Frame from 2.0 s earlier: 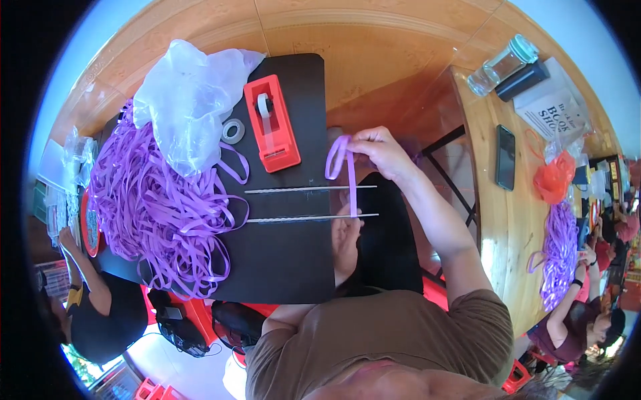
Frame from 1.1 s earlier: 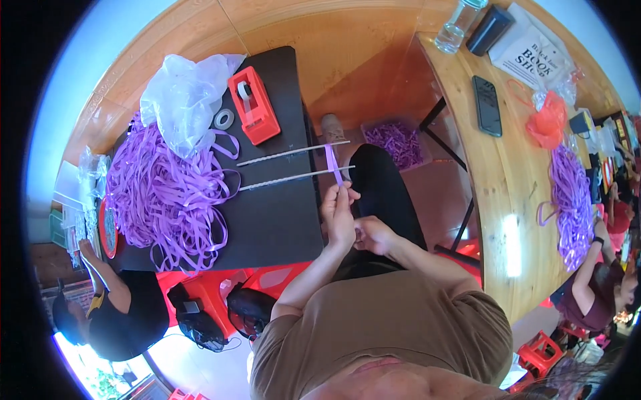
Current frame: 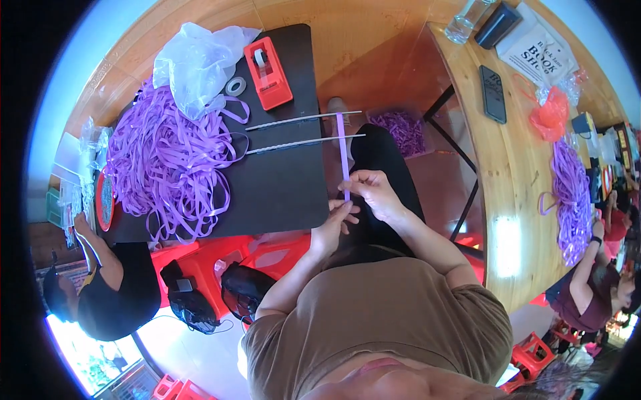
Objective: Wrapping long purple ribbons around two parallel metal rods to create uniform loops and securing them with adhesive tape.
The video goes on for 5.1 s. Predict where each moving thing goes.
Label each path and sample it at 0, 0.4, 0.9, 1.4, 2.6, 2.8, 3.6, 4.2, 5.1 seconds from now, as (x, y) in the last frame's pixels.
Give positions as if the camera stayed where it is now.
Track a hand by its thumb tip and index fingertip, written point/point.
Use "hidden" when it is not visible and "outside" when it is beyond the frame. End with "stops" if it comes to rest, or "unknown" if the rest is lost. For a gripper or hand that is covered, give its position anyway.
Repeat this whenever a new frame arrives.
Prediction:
purple ribbon: (344, 158) (345, 157) (345, 158) (341, 114) (338, 130) (338, 129) (340, 130) (343, 131) hidden
left hand: (347, 204)/(349, 204) (348, 207)/(352, 210) (355, 216)/(356, 211) (368, 183)/(368, 175) (344, 140)/(339, 128) (344, 138)/(340, 127) (315, 133)/(348, 136) (314, 139)/(352, 140) (319, 140)/(344, 130)
right hand: (346, 186)/(348, 187) (357, 204)/(351, 193) (353, 204)/(347, 199) (340, 88)/(342, 84) (350, 150)/(343, 143) (345, 149)/(340, 149) (352, 148)/(346, 152) (283, 78)/(286, 81) (275, 97)/(279, 101)

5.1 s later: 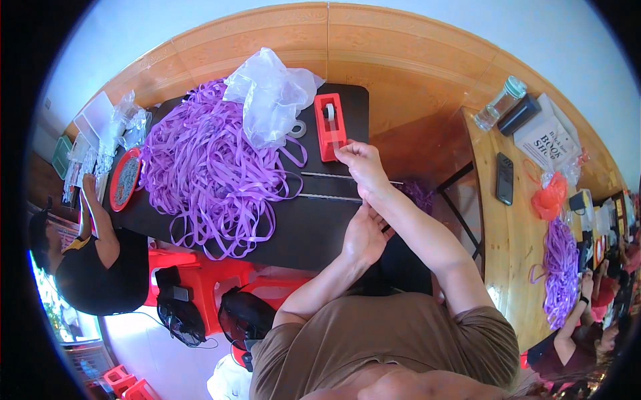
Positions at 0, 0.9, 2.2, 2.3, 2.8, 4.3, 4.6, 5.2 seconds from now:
right hand: (334, 152)/(336, 157) (337, 156)/(340, 159) (388, 197)/(396, 195) (388, 198)/(395, 196) (382, 196)/(394, 195) (392, 199)/(388, 197) (378, 199)/(373, 197) (392, 195)/(388, 180)

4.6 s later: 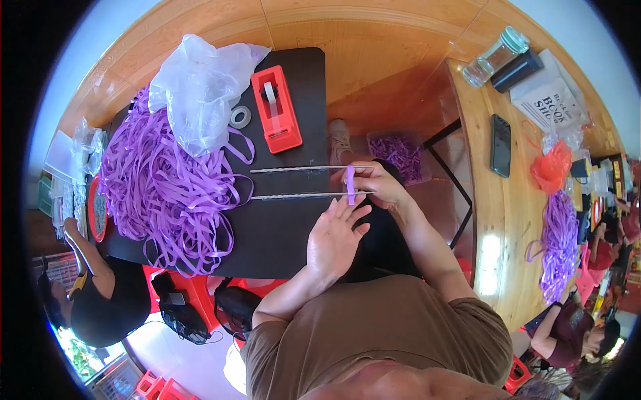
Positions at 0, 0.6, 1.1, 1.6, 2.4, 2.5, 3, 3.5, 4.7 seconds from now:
left hand: (327, 203)/(358, 195) (328, 202)/(358, 193) (331, 202)/(356, 192) (325, 202)/(357, 192) (323, 200)/(355, 192) (322, 200)/(354, 193) (323, 201)/(356, 193) (333, 209)/(353, 196) (347, 343)/(370, 327)
right hand: (347, 182)/(341, 181) (364, 174)/(359, 155) (354, 176)/(357, 145) (357, 165)/(338, 154) (361, 174)/(359, 145) (354, 178)/(352, 144) (350, 179)/(336, 156) (341, 170)/(345, 158) (258, 223)/(251, 217)

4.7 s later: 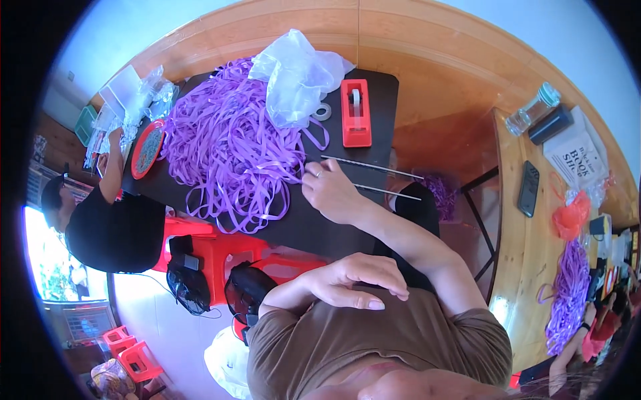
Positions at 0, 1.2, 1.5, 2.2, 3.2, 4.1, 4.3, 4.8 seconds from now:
purple ribbon: hidden (452, 214) (445, 206) (423, 228) (401, 189) (392, 223) stops
left hand: (379, 309)/(403, 298) (436, 252)/(445, 221) (426, 243)/(431, 238) (418, 237)/(424, 232) (397, 204)/(401, 197) (389, 260)/(391, 255) (387, 263)/(388, 257) (380, 267)/(381, 262)
right hand: (314, 202)/(308, 195) (478, 208)/(463, 186) (478, 195)/(472, 178) (428, 214)/(429, 207) (397, 176)/(397, 169) (377, 268)/(375, 273) (373, 275)/(371, 277) (373, 273)/(369, 274)

